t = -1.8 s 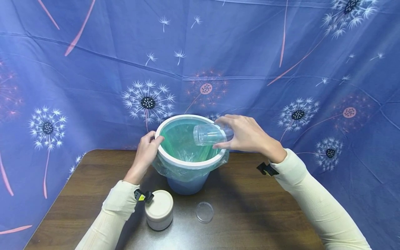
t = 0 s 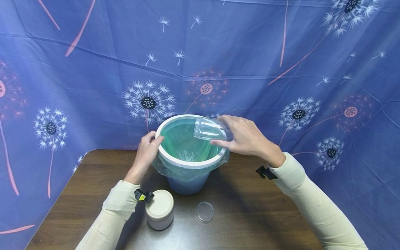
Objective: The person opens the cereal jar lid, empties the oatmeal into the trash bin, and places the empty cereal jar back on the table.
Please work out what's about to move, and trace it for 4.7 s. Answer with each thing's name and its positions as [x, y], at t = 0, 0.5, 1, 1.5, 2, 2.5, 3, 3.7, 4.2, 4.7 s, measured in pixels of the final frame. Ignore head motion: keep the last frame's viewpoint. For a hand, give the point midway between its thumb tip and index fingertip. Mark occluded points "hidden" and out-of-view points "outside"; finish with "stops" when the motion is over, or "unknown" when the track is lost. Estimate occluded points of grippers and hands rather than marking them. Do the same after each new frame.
empty clear plastic jar: [214, 130] [215, 129] [219, 127] [228, 128] [237, 135] [242, 144] [247, 155] [250, 172] [248, 183] [247, 193]
right hand: [218, 131] [220, 130] [222, 129] [232, 129] [240, 137] [243, 146] [247, 157] [250, 173] [250, 183] [248, 193]

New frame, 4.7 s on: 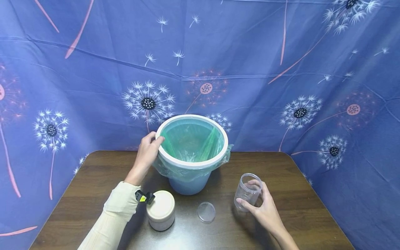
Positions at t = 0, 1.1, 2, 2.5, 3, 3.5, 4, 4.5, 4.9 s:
right hand: [248, 192] [254, 196] [250, 196] [250, 196] [251, 196] [256, 193] [257, 189] [247, 187] [228, 192]

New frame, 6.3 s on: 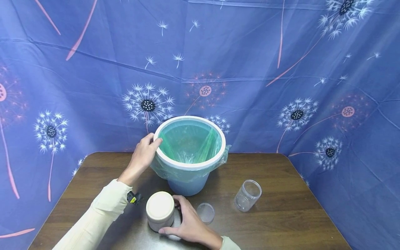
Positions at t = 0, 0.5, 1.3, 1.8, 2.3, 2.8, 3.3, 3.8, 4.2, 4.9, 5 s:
clear jar with oatmeal: [161, 222] [161, 221] [161, 222] [161, 222] [163, 221] [164, 221] [166, 220] [169, 215] [172, 215] [180, 210] [181, 210]
beige round jar lid: [160, 206] [160, 206] [160, 207] [160, 208] [162, 207] [163, 206] [164, 205] [166, 201] [167, 202] [173, 199] [174, 199]
left hand: [162, 141] [162, 141] [163, 141] [163, 141] [162, 141] [162, 141] [162, 142] [162, 142] [163, 141] [155, 143] [150, 145]
right hand: [167, 216] [160, 216] [159, 217] [159, 216] [160, 216] [160, 216] [162, 217] [165, 213] [167, 213] [174, 212] [175, 212]

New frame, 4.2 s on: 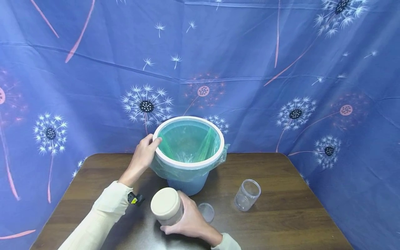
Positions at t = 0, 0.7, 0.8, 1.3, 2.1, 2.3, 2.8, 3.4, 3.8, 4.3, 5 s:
clear jar with oatmeal: [171, 215] [179, 210] [180, 210] [182, 213] [181, 214] [180, 215] [179, 215] [179, 217] [178, 218] [180, 216] [180, 213]
beige round jar lid: [166, 202] [172, 199] [173, 199] [174, 204] [171, 207] [169, 208] [167, 209] [169, 209] [168, 210] [169, 208] [171, 204]
left hand: [161, 141] [154, 143] [148, 145] [163, 186] [182, 209] [182, 208] [180, 209] [183, 209] [181, 209] [184, 207] [184, 198]
right hand: [166, 213] [173, 212] [174, 212] [177, 216] [176, 217] [175, 220] [173, 222] [172, 222] [170, 222] [171, 219] [174, 216]

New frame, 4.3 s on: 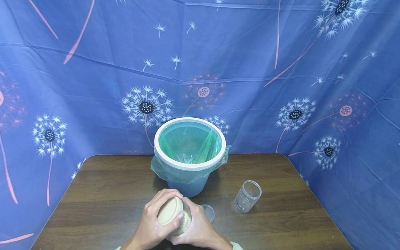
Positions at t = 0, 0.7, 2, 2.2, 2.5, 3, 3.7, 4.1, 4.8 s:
beige round jar lid: [170, 210] [171, 206] [171, 220] [172, 221] [171, 220] [172, 216] [172, 213] [173, 211] [172, 206]
left hand: [185, 209] [185, 200] [183, 223] [184, 224] [184, 223] [186, 217] [185, 212] [184, 209] [180, 201]
right hand: [172, 221] [174, 217] [177, 227] [177, 228] [177, 228] [178, 225] [178, 222] [178, 221] [176, 215]

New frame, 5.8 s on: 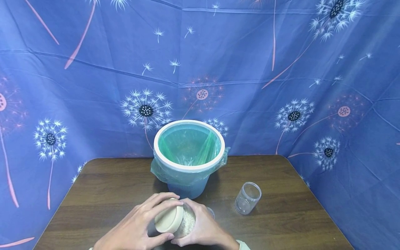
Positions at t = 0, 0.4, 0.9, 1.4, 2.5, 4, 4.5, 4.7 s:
beige round jar lid: [169, 217] [168, 216] [167, 215] [168, 214] [164, 211] [159, 212] [151, 216] [149, 217]
left hand: [180, 221] [181, 218] [180, 212] [179, 210] [174, 207] [169, 207] [161, 212] [159, 213]

